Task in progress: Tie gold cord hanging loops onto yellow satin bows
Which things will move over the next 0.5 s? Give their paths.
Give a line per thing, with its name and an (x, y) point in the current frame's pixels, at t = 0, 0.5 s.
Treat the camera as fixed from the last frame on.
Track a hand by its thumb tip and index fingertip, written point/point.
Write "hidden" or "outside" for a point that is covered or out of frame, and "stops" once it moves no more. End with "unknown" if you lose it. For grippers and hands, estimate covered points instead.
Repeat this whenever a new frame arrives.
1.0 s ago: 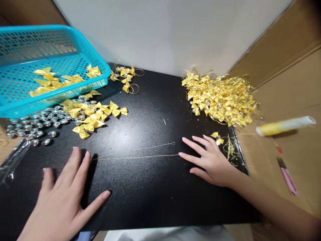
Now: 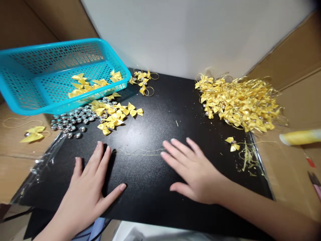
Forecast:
thin gold cord: (138, 153) (145, 153)
left hand: (123, 182)/(110, 149) (123, 183)/(102, 149)
right hand: (171, 184)/(162, 156) (193, 177)/(184, 153)

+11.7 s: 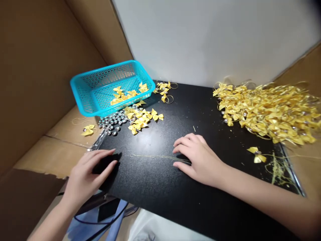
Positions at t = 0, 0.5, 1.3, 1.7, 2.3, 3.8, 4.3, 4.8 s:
thin gold cord: (153, 157) (154, 156) (171, 159) (189, 160) (191, 159) (209, 149) (211, 155) (210, 150)
left hand: (116, 162)/(115, 152) (127, 155)/(125, 156) (160, 161)/(163, 153) (189, 162)/(187, 164) (187, 160)/(186, 164) (211, 154)/(211, 160) (211, 154)/(205, 162) (206, 148)/(201, 159)
right hand: (175, 163)/(175, 156) (171, 163)/(173, 156) (188, 162)/(190, 164) (190, 165)/(189, 159) (208, 163)/(209, 166) (230, 153)/(226, 145) (212, 157)/(209, 159) (208, 158)/(208, 151)

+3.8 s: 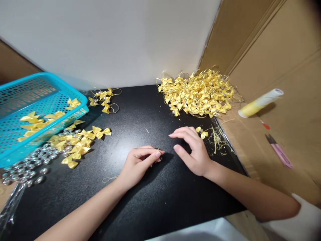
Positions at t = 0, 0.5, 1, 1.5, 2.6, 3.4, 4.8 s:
left hand: (161, 153)/(165, 158) (160, 154)/(160, 163) (155, 150)/(155, 162) (152, 149)/(154, 161) (152, 149)/(158, 154) (162, 158)/(161, 165) (162, 155)/(160, 162)
right hand: (174, 146)/(169, 140) (164, 155)/(162, 159) (162, 158)/(159, 151) (168, 150)/(168, 156) (165, 155)/(168, 161) (161, 160)/(165, 158) (165, 154)/(167, 159)

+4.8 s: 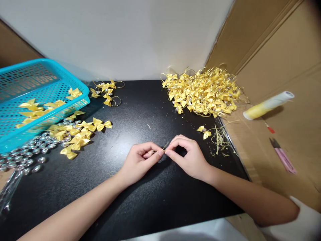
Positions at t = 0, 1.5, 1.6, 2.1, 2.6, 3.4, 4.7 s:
thin gold cord: (162, 150) (169, 144) (166, 139) (169, 150) (164, 144) (166, 148) (164, 145)
left hand: (164, 152)/(161, 159) (168, 146)/(169, 156) (162, 137)/(167, 146) (172, 155)/(174, 159) (168, 151)/(168, 159) (162, 146)/(159, 160) (162, 146)/(161, 159)
right hand: (166, 150)/(169, 156) (175, 142)/(175, 148) (174, 142)/(175, 148) (172, 147)/(171, 150) (168, 152)/(170, 153) (171, 144)/(173, 149) (171, 144)/(164, 148)

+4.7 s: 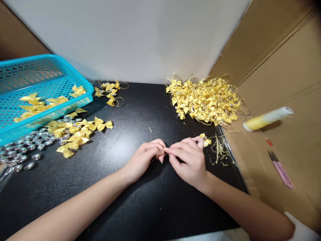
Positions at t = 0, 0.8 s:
left hand: (162, 151)/(161, 164) (169, 150)/(167, 157)
right hand: (172, 150)/(165, 154) (175, 149)/(177, 153)

